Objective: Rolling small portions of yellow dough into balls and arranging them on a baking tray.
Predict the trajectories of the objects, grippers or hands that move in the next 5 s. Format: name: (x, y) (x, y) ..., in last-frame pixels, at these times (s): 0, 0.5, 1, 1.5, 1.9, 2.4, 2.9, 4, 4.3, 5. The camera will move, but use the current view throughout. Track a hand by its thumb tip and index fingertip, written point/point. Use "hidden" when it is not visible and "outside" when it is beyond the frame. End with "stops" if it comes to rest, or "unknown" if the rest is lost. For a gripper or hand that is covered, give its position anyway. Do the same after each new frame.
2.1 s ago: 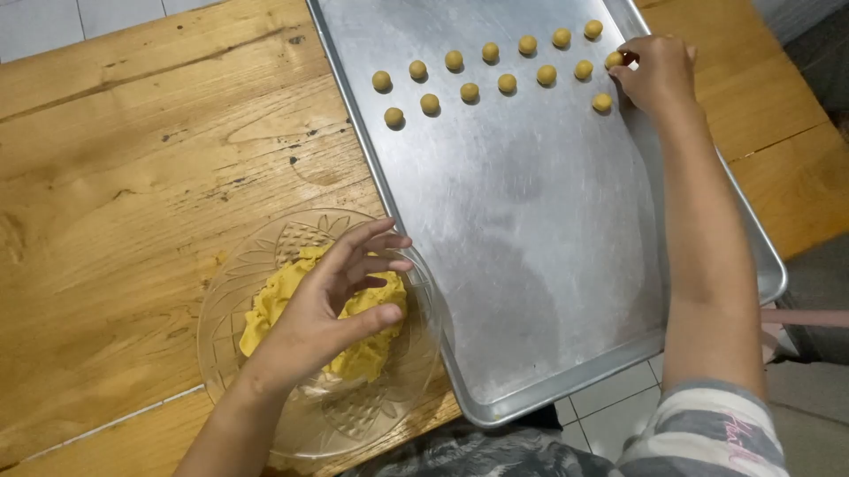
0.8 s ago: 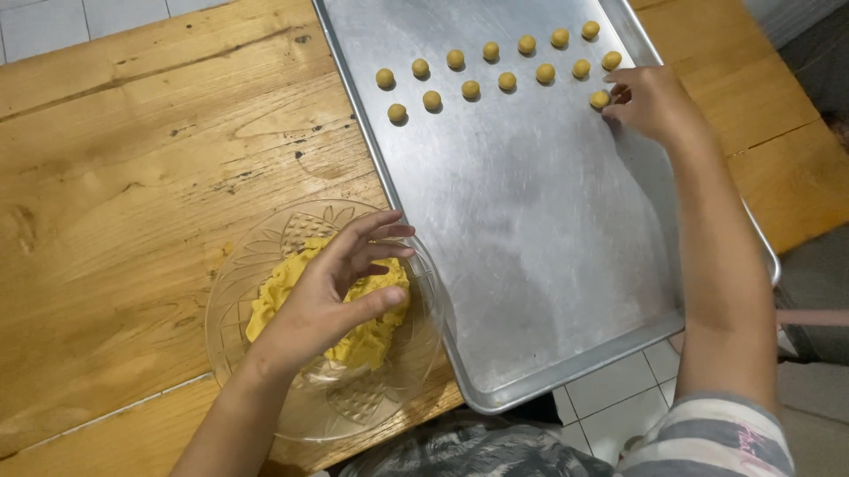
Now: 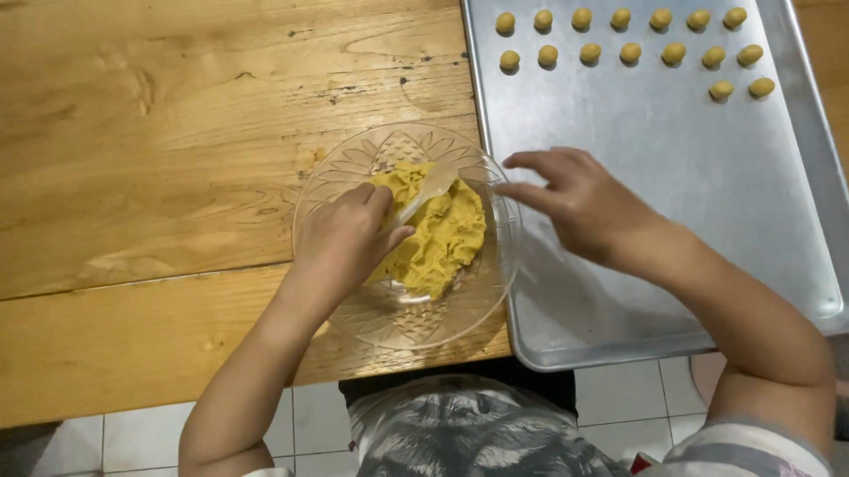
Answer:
translucent plastic spoon: (422, 196) (400, 188) (401, 179) (399, 181) (404, 188) (402, 174) (400, 169) (415, 182) stops
small portion of yellow dough: hidden hidden hidden hidden hidden (445, 236) (465, 220) (464, 246) (463, 229) (461, 236)
left hand: (408, 237)/(383, 217) (391, 222)/(373, 222) (394, 207)/(380, 214) (384, 204)/(388, 215) (393, 209)/(398, 215) (387, 203)/(390, 193) (385, 200)/(390, 193) (396, 211)/(405, 195) (403, 204)/(413, 185) (396, 207)/(407, 191)
right hand: (541, 185)/(502, 187) (430, 254)/(425, 258) (434, 283)/(430, 293) (431, 273)/(431, 283) (430, 270)/(417, 266) (442, 243)/(423, 230) (465, 226)/(443, 218) (466, 245)/(445, 242) (456, 238)/(446, 240) (459, 236)/(445, 243)

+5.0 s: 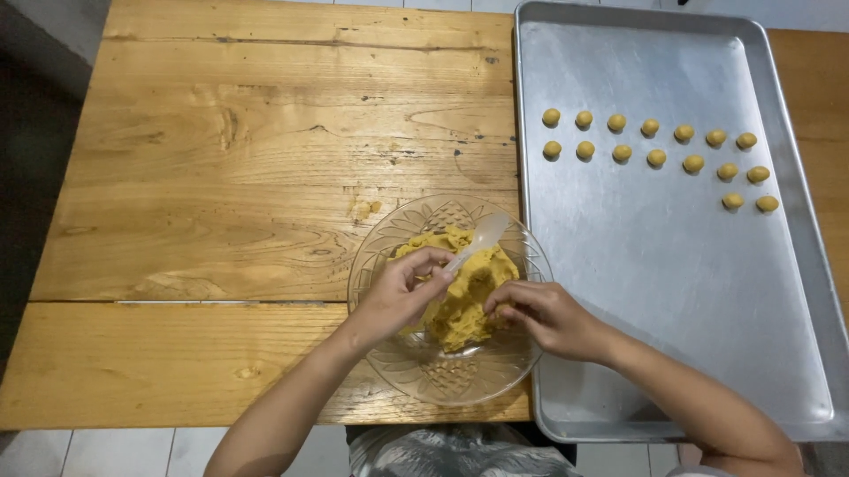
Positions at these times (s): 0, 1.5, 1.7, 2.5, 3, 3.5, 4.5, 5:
translucent plastic spoon: (464, 253) (467, 253) (468, 253) (471, 262) (467, 256) (470, 264) (469, 265) (467, 290)
small portion of yellow dough: (501, 310) (498, 323) (495, 320) (495, 322) (493, 319) (497, 314) (491, 320) (505, 288)
left hand: (449, 277)/(459, 262) (451, 274)/(463, 259) (452, 275)/(465, 262) (454, 282)/(467, 266) (453, 283)/(460, 265) (463, 282)/(468, 264) (456, 280)/(469, 265) (444, 304)/(458, 290)
right hand: (500, 309)/(486, 313) (488, 336)/(474, 327) (489, 327)/(475, 322) (491, 327)/(478, 319) (494, 334)/(472, 309) (493, 320)/(479, 309) (490, 326)/(475, 309) (502, 292)/(493, 277)

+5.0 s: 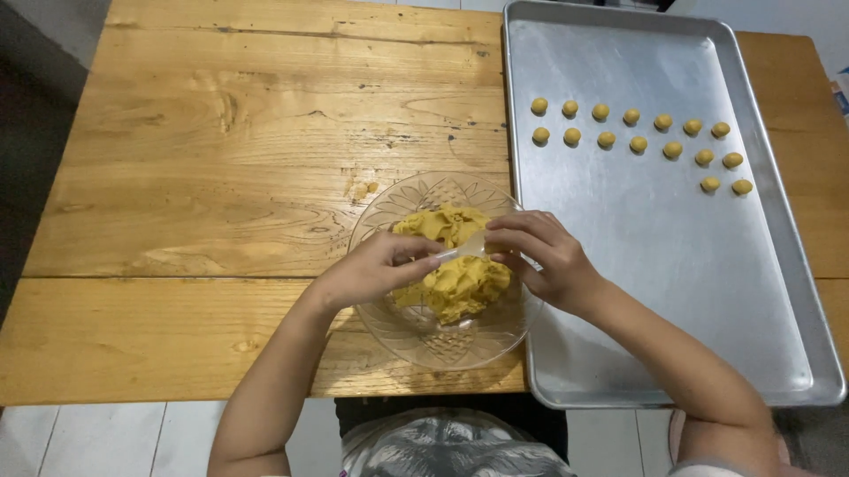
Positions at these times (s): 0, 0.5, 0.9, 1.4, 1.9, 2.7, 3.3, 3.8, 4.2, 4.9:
left hand: (436, 263)/(449, 253) (438, 266)/(451, 257) (444, 260)/(456, 250) (449, 268)/(453, 254) (448, 274)/(455, 261) (450, 274)/(455, 262) stops
right hand: (492, 252)/(483, 236) (493, 244)/(477, 229) (489, 242)/(476, 219) (484, 246)/(474, 239) (485, 252)/(476, 246) (483, 244)/(475, 238) (487, 240)/(476, 237) (490, 243)/(479, 244) (494, 245)/(477, 245) (493, 236)/(480, 238)

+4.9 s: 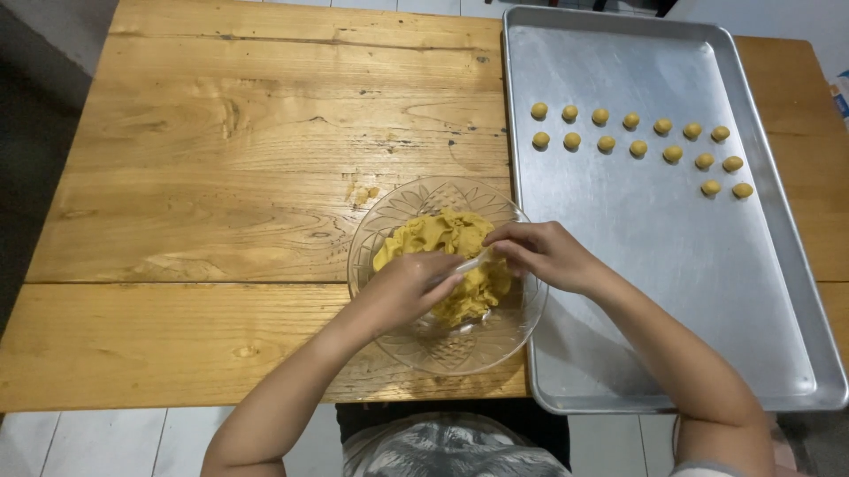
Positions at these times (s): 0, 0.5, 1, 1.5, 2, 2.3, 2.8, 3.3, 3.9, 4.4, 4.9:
small portion of yellow dough: (497, 250) (499, 252) (501, 249) (500, 246) (502, 244) (502, 243) (504, 246) (513, 248) (509, 241) (506, 240) (507, 234)
right hand: (495, 242)/(483, 244) (496, 250)/(489, 257) (490, 253)/(487, 249) (487, 256)/(484, 238) (490, 247)/(488, 236) (494, 252)/(489, 233) (510, 243)/(490, 238) (538, 225)/(499, 239) (528, 223)/(492, 229) (519, 222)/(490, 222) (497, 243)/(507, 216)

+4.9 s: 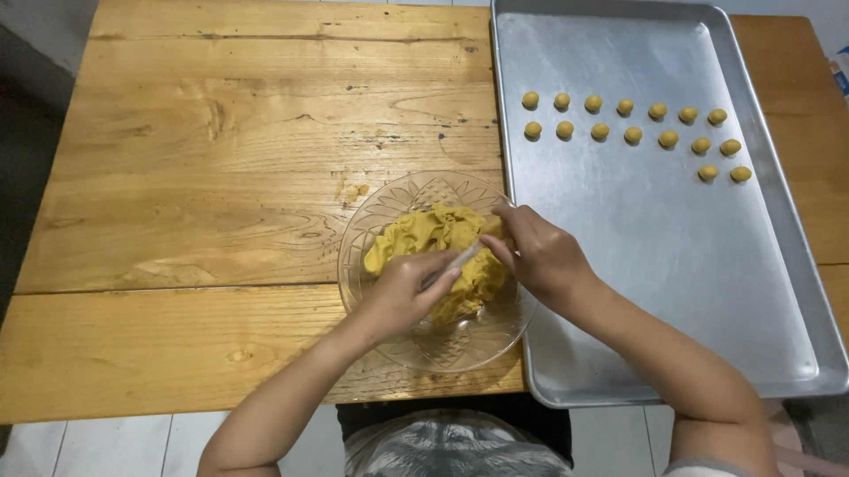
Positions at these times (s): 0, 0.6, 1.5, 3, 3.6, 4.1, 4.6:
translucent plastic spoon: (466, 256) (461, 249) (389, 249) stops
small portion of yellow dough: (496, 231) (514, 215) hidden hidden hidden hidden hidden
left hand: (457, 283)/(463, 260) (447, 273)/(452, 254) (506, 230)/(469, 100) (421, 142)/(510, 110) (423, 142)/(508, 111) (426, 283)/(429, 189) (465, 263)/(468, 170)
right hand: (486, 240)/(495, 212) (511, 223)/(500, 190) (488, 250)/(498, 230) (414, 365)/(351, 251) (454, 334)/(384, 206) (461, 324)/(392, 202) (437, 388)/(360, 274)

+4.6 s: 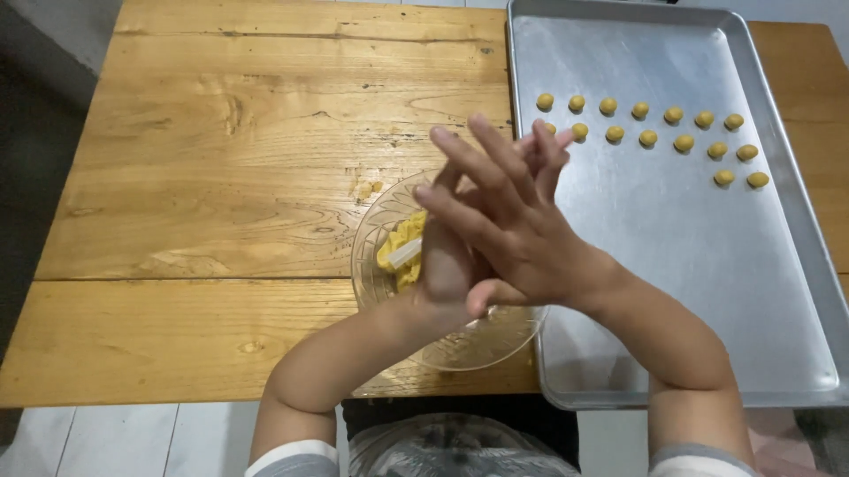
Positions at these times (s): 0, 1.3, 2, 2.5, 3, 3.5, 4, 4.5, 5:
left hand: (486, 262)/(492, 168) (505, 177)/(547, 144) (456, 164)/(516, 125) (435, 157)/(525, 129) (496, 173)/(569, 153) (518, 180)/(573, 159) (522, 181)/(573, 165) (502, 171)/(536, 172) (553, 188)/(585, 171)
right hand: (457, 386)/(382, 269) (460, 338)/(399, 236) (477, 301)/(420, 198) (458, 350)/(392, 250) (483, 330)/(424, 215) (482, 326)/(421, 216) (502, 278)/(454, 163) (490, 266)/(469, 186) (531, 226)/(536, 225)

